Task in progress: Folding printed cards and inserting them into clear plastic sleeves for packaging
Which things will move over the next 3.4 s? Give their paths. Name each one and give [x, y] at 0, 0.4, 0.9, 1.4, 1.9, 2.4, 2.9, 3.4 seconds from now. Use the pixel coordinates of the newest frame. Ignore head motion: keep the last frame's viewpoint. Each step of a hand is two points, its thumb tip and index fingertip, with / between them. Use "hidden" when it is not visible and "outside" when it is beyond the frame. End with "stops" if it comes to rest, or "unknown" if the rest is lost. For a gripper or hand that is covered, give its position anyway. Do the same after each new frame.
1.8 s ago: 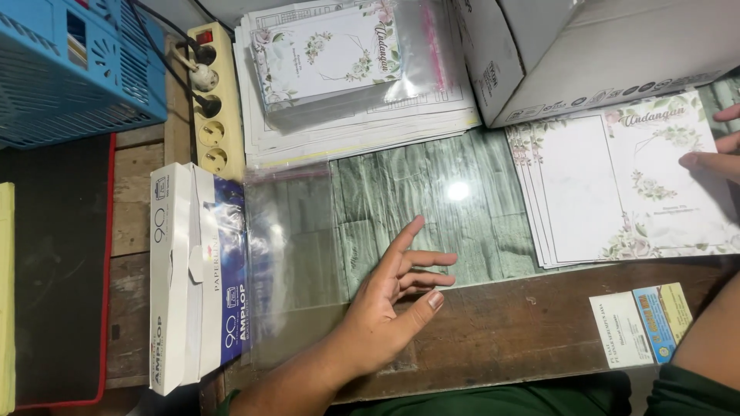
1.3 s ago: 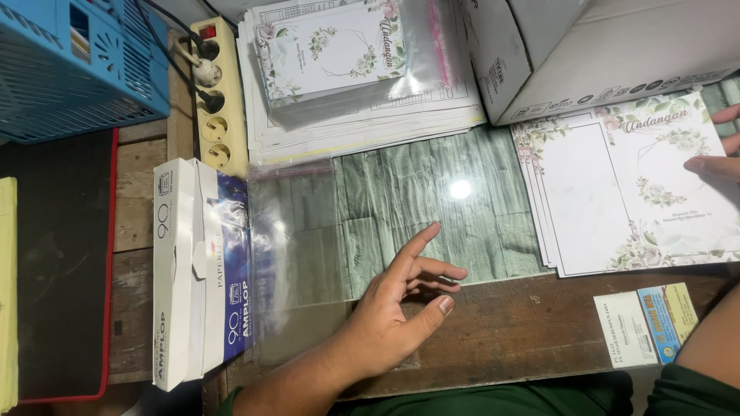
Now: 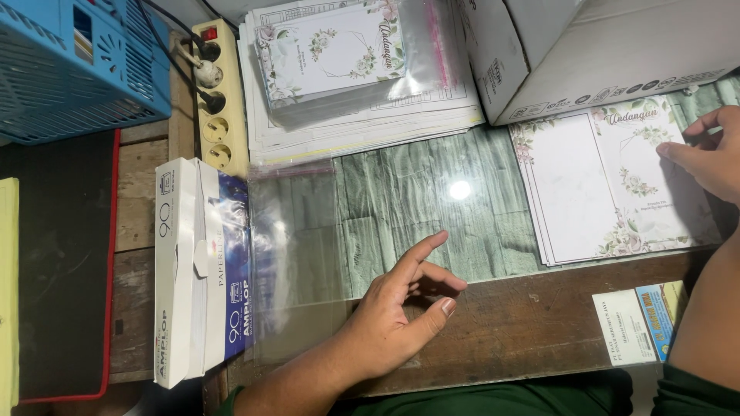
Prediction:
floral invitation card: [613, 180] [601, 169] stops
floral invitation card: [332, 51] [332, 51] [332, 51] [325, 52] [320, 97] [471, 216] [433, 202] [420, 203]
clear plastic sleeve: [353, 49] [353, 49] [353, 49] [346, 49] [342, 96] [490, 219] [457, 200] [443, 201]
left hand: [449, 304]/[446, 234] [450, 310]/[458, 258] [450, 322]/[450, 318] [448, 325]/[449, 319] [425, 299]/[427, 277] [389, 236]/[396, 230] [368, 231]/[370, 212] [360, 230]/[362, 210]
right hand: [659, 144]/[693, 136] [656, 139]/[685, 134] [419, 137]/[411, 93] [376, 87]/[374, 5] [395, 99]/[396, 88] [567, 199]/[550, 185] [569, 193]/[577, 173] [563, 191]/[537, 189]

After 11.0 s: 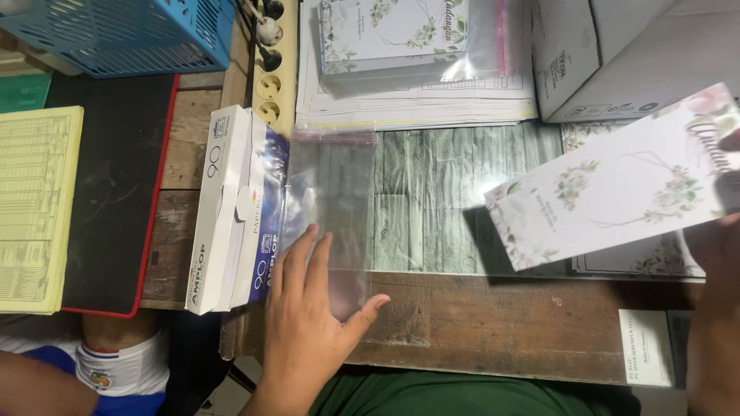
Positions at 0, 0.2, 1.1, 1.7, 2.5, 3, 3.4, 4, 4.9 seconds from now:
floral invitation card: [619, 179] [571, 247] [507, 252] [554, 260] [470, 235] stops
left hand: [384, 296]/[329, 236] [487, 363]/[427, 240] [502, 342]/[453, 219] [537, 410]/[496, 244] [484, 321]/[474, 253] [498, 339]/[478, 248] [498, 337]/[476, 251] [497, 327]/[477, 249] [489, 304]/[487, 270]
right hand: [712, 215]/[723, 141] [677, 223]/[651, 180] [548, 268]/[539, 185] [538, 262]/[517, 242] [615, 193]/[617, 163] [486, 234]/[465, 189] [489, 248]/[459, 223] [494, 220]/[473, 210] [503, 221]/[471, 207]

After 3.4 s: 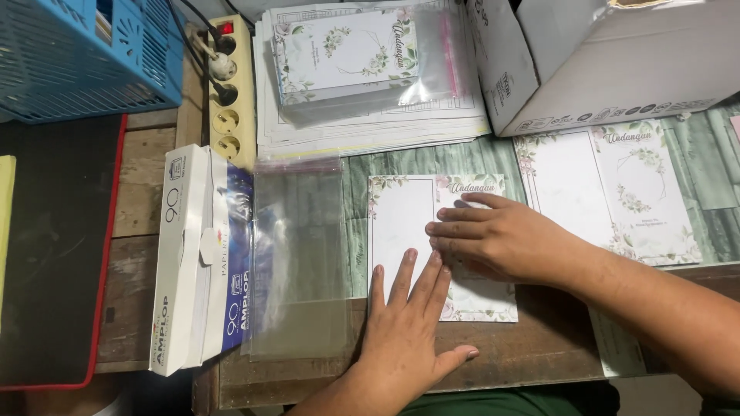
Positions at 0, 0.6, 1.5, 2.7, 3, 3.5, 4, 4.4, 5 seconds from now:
left hand: [478, 351]/[447, 267] [476, 341]/[447, 266] [465, 320]/[460, 287] [451, 312]/[448, 285] [451, 314]/[449, 285] [454, 325]/[448, 287] [459, 357]/[446, 332] [461, 357]/[450, 329] [481, 348]/[452, 267]
right hand: [459, 263]/[428, 241] [460, 235]/[440, 227] [469, 234]/[438, 224] [435, 226]/[437, 162] [439, 206]/[444, 148] [441, 270]/[413, 214] [434, 229]/[439, 166] [434, 218]/[439, 166] [420, 235]/[421, 174]

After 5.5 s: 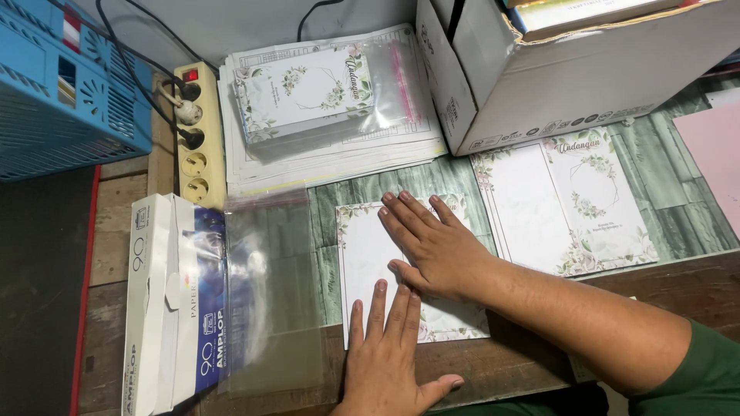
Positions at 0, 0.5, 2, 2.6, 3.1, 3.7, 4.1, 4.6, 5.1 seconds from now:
floral invitation card: [410, 270] [406, 277] [413, 290] [410, 288] [407, 289] [523, 231] [586, 204] [575, 206] [567, 202]
left hand: [465, 379]/[415, 293] [460, 356]/[412, 286] [452, 354]/[433, 311] [452, 355]/[432, 313] [449, 354]/[428, 310] [456, 363]/[434, 316] [454, 360]/[437, 313] [457, 362]/[437, 310] [462, 370]/[436, 310]
right hand: [389, 263]/[380, 210] [410, 257]/[391, 206] [395, 241]/[402, 208] [405, 228]/[408, 217] [446, 247]/[437, 197] [583, 221]/[584, 181] [635, 188]/[665, 162] [617, 184]/[637, 165] [610, 180]/[645, 162]

